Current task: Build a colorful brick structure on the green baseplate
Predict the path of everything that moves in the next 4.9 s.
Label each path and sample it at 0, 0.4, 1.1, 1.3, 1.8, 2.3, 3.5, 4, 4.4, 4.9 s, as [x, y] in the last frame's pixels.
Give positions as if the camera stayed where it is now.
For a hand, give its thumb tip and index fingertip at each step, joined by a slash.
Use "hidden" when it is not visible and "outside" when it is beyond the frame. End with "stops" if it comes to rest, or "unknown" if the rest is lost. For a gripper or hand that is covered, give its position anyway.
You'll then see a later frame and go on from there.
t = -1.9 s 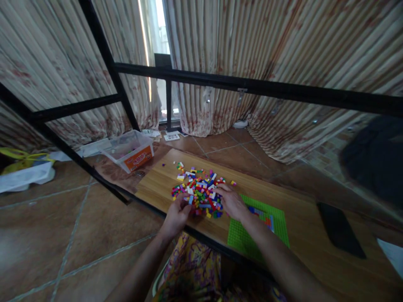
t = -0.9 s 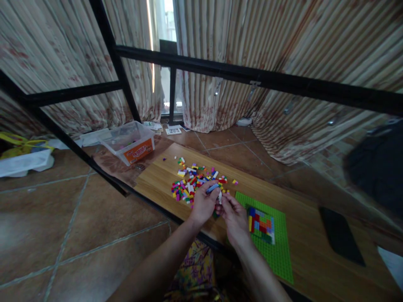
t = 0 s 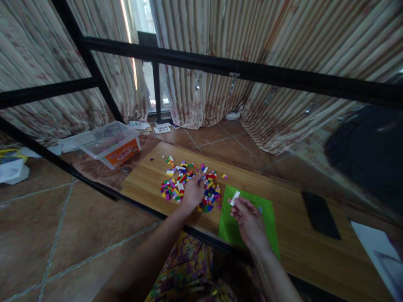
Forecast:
white brick: [235, 198] [277, 210] [267, 206] [263, 206] [261, 204] [266, 206] [261, 204] [258, 203] [260, 204] [271, 211]
light blue brick: [203, 178] [204, 177] [246, 197] [248, 199] hidden hidden hidden hidden hidden hidden
left hand: [203, 180]/[207, 174] [205, 180]/[208, 171] [245, 200]/[252, 196] [247, 201]/[256, 198] [247, 201]/[256, 198] [249, 200]/[253, 204] [246, 201]/[249, 204] [245, 201]/[246, 207] [245, 202]/[248, 200] [235, 201]/[242, 193]
right hand: [235, 200]/[236, 201] [271, 213]/[273, 212] [268, 210]/[264, 209] [265, 210]/[260, 209] [266, 208]/[260, 205] [270, 212]/[264, 208] [266, 208]/[260, 206] [263, 208]/[257, 204] [265, 209]/[258, 206] [274, 216]/[269, 214]

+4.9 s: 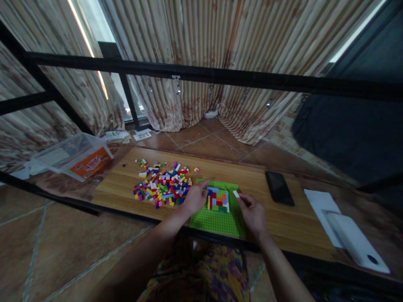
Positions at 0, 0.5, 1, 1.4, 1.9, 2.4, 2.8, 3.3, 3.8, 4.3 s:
left hand: [205, 191]/[211, 183] [207, 191]/[212, 194] [212, 190]/[214, 194] [212, 190]/[212, 194] [211, 190]/[212, 194] [212, 190]/[213, 194] [211, 189]/[214, 192] [208, 191]/[213, 187] [221, 200]/[221, 186] [227, 204]/[224, 190]

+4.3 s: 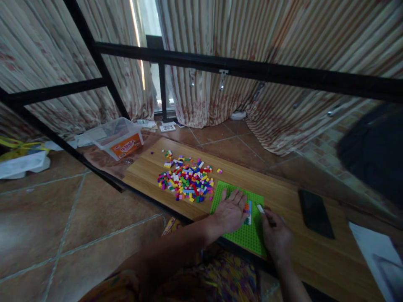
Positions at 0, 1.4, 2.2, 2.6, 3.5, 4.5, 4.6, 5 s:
dark blue brick: hidden hidden [235, 199] [242, 199] [240, 195] [245, 199] stops
left hand: [250, 214]/[248, 198] [208, 194]/[207, 191] [232, 199]/[234, 200] [240, 200]/[241, 201] [241, 199]/[245, 198] [240, 202]/[243, 199] stops

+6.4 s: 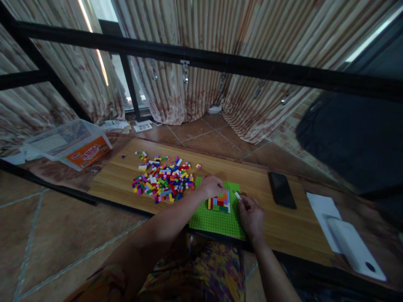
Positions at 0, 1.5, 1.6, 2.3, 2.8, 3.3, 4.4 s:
white brick: [238, 196] [220, 192] [220, 193] [223, 194] [224, 193] [225, 194] hidden
left hand: [226, 191]/[223, 191] [214, 195]/[216, 183] [216, 195]/[217, 183] [218, 194]/[219, 188] [217, 193]/[219, 190] [217, 192]/[218, 183] [153, 183]/[147, 175]
right hand: [240, 199]/[238, 198] [225, 194]/[221, 194] [225, 194]/[221, 194] [228, 195]/[227, 192] [227, 195]/[227, 194] [228, 195]/[229, 192] [193, 191]/[189, 188]

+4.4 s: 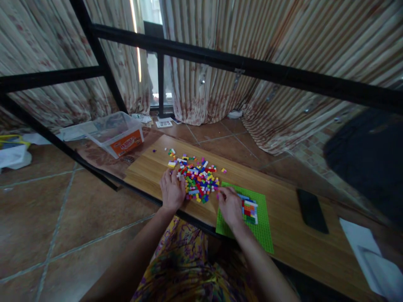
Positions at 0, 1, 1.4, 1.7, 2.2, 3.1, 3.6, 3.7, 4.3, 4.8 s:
small pink brick: [217, 190] [214, 188] [228, 189] [259, 195] [257, 197] [250, 199] stops
left hand: [182, 180]/[177, 171] [185, 181]/[182, 173] stops
right hand: [220, 194]/[215, 191] [215, 191]/[210, 187] [227, 188]/[226, 184] [257, 195]/[258, 193] [257, 198]/[253, 198] [253, 199]/[246, 200] [250, 200]/[246, 199] [249, 199]/[246, 199] [277, 194]/[275, 194] [222, 199]/[218, 198]

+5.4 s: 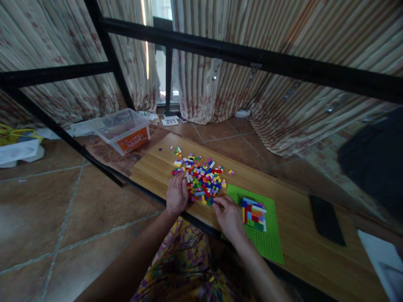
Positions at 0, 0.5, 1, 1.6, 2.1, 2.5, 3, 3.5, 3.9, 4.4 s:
small dark brick: [212, 202] [213, 200] [270, 209] [278, 208] [264, 204] stops
right hand: [216, 204]/[211, 202] [214, 202]/[210, 201] [276, 211]/[275, 206] [279, 211]/[274, 205] [267, 206]/[261, 206] stops

